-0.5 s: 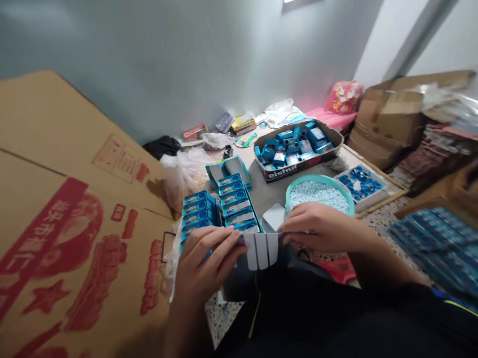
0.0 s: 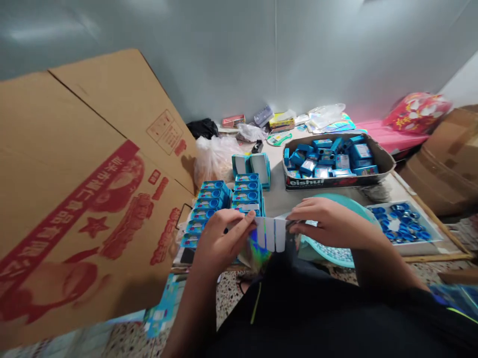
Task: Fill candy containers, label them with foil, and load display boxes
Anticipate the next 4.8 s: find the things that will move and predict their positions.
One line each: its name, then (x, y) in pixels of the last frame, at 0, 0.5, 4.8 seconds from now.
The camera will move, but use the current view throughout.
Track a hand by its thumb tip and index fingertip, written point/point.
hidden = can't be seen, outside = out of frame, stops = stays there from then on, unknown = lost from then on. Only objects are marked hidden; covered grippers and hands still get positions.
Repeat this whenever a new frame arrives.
holographic foil sticker sheet: (269, 242) (261, 234) (325, 258)
left hand: (248, 229)/(253, 214) (247, 221)/(249, 208) (326, 253)/(344, 261)
right hand: (289, 228)/(291, 234) (282, 213)/(281, 219) (366, 303)/(347, 286)

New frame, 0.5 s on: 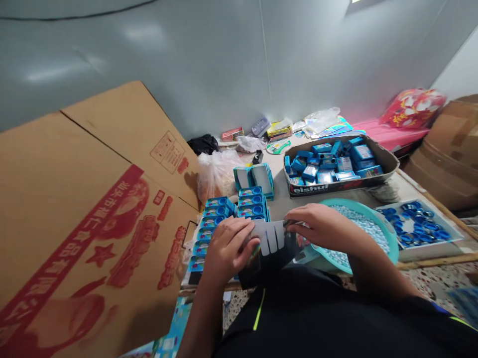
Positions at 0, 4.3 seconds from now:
holographic foil sticker sheet: (269, 249) (340, 272)
left hand: (254, 237)/(255, 224) (341, 270)/(362, 280)
right hand: (290, 226)/(289, 231) (392, 324)/(368, 304)

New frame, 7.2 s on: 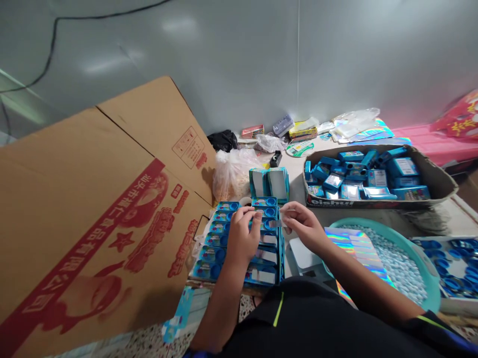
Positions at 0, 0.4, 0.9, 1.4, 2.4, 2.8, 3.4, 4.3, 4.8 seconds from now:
holographic foil sticker sheet: (358, 261) (358, 261) (358, 261) (358, 261) (364, 256) (389, 268) hidden hidden hidden
left hand: (259, 213)/(262, 216) (260, 216)/(263, 227) (263, 215)/(262, 222) (256, 217)/(256, 207) (263, 209)/(257, 203) (283, 231)/(288, 213) (269, 223)/(274, 208) (274, 231)/(286, 227) (276, 224)/(288, 223)
right hand: (282, 217)/(281, 213) (277, 217)/(277, 214) (276, 222)/(279, 219) (278, 227)/(277, 228) (381, 260)/(379, 248) (391, 243)/(371, 235) (342, 251)/(317, 248) (367, 247)/(338, 246) (366, 250)/(337, 247)

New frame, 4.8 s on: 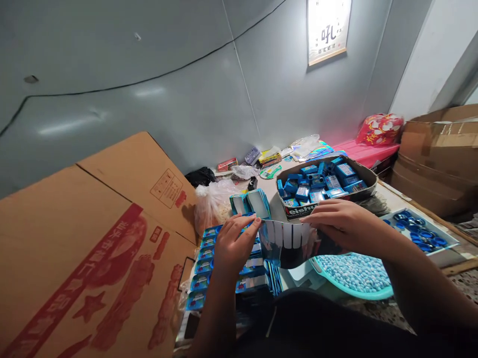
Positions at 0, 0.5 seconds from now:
holographic foil sticker sheet: (291, 242) (273, 244)

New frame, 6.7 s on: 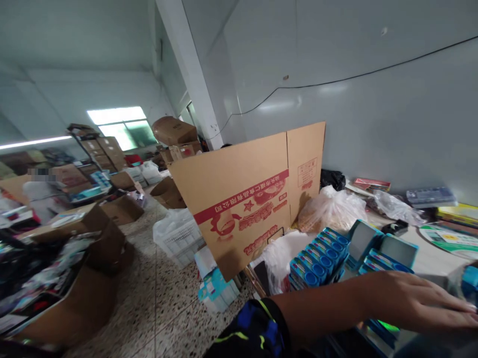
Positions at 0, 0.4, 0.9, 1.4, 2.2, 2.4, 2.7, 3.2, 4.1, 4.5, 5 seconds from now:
small foil label strip: hidden hidden hidden hidden (426, 269) (419, 267) (413, 256) (408, 261) (394, 265) (405, 257) (400, 258)
left hand: (447, 326)/(475, 327) (443, 318)/(472, 325) (463, 328)/(464, 321) (447, 337)/(440, 335) (421, 265)/(399, 258) (422, 266)/(394, 253) (416, 261)/(387, 248) (408, 256)/(384, 249) (375, 248)/(383, 241) (380, 244)/(384, 242) (380, 246)/(384, 243)

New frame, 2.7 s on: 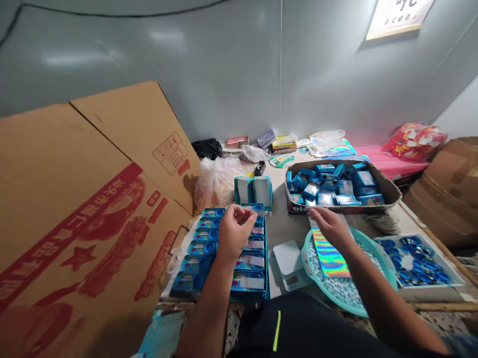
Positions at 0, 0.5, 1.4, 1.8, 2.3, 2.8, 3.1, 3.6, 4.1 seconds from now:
left hand: (257, 216)/(242, 217) (254, 214)/(242, 218) (241, 217)/(242, 209) (242, 213)/(244, 208) (242, 214)/(244, 210) (244, 213)/(244, 208) stops
right hand: (313, 214)/(307, 212) (263, 216)/(261, 219) (265, 224)/(268, 221) (273, 215)/(271, 211) (269, 223)/(263, 216) (266, 220)/(260, 215) (266, 217)/(259, 216) (267, 222)/(263, 215) (266, 227)/(263, 224)

